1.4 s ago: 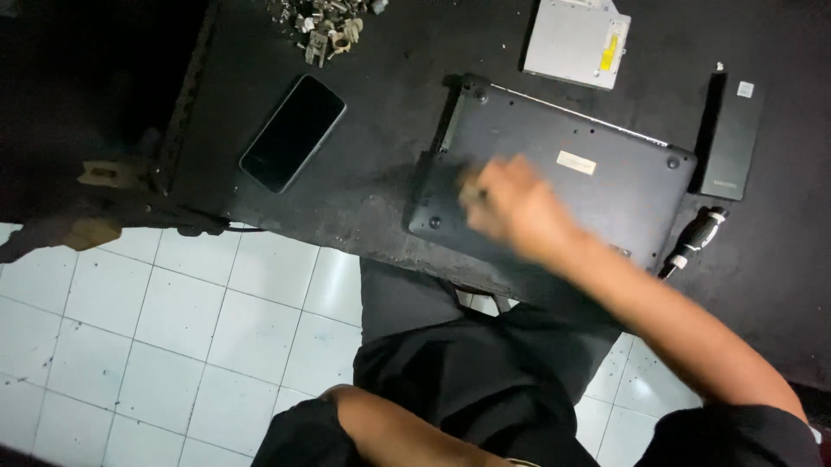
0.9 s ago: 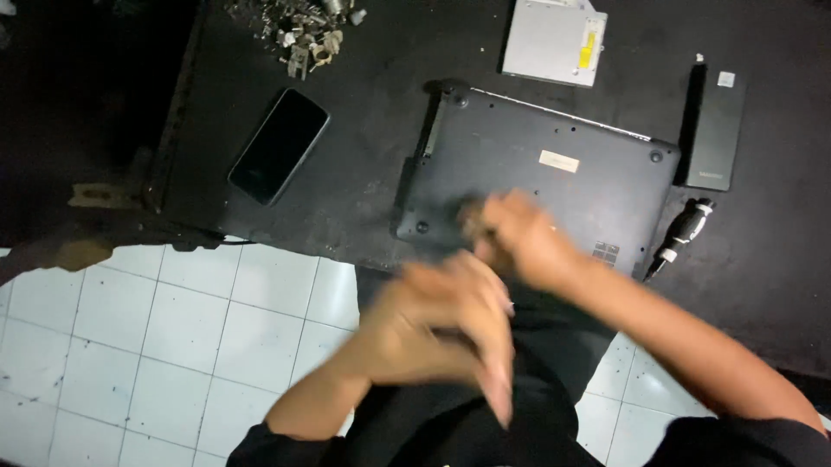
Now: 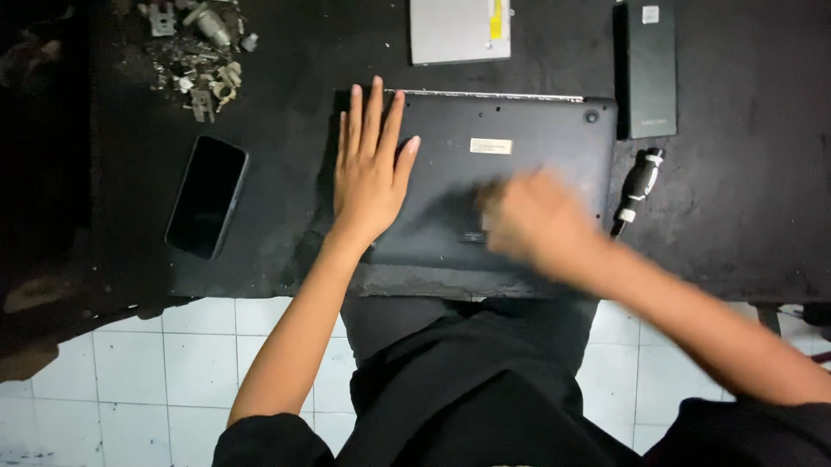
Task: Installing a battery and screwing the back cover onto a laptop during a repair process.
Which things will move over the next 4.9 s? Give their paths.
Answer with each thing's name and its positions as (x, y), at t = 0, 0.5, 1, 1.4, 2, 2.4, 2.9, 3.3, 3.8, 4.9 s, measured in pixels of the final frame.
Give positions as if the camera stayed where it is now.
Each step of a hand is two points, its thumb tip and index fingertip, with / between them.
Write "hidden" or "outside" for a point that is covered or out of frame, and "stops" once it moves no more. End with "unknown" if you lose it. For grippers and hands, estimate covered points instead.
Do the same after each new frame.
small wooden-handled cleaning brush: (491, 208) (516, 241) (649, 107) (592, 289) (550, 249) (520, 72) (339, 70) (381, 27) (673, 90) (489, 252)
left hand: (416, 142)/(400, 94) (416, 142)/(402, 93) (417, 143)/(403, 94) (418, 141)/(405, 94) (414, 141)/(398, 92) (414, 141)/(364, 90) (454, 207)/(437, 157) (455, 207)/(438, 157) (458, 208)/(443, 155) (416, 181)/(418, 140)
right hand: (513, 205)/(518, 218) (531, 237)/(544, 236) (626, 112)/(642, 111) (577, 278)/(579, 274) (539, 242)/(546, 236) (507, 93)/(523, 59) (352, 116)/(334, 74) (382, 61)/(375, 30) (656, 96)/(667, 94) (494, 266)/(500, 257)

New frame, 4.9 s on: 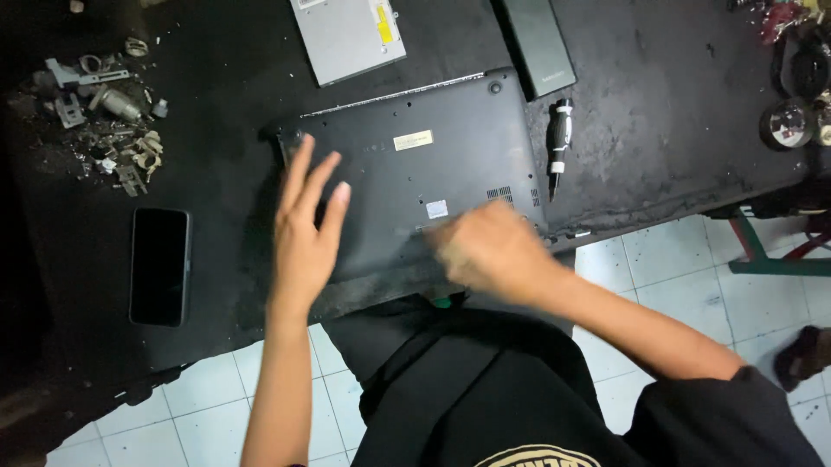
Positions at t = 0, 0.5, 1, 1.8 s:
small wooden-handled cleaning brush: (439, 239) (389, 261) (389, 282) (284, 117)
left hand: (348, 192)/(338, 154) (339, 175)/(313, 133) (332, 177)/(311, 137) (433, 195)/(420, 175)
right hand: (449, 251)/(451, 240) (400, 252)/(398, 250) (400, 267)/(389, 260) (295, 168)/(288, 137)

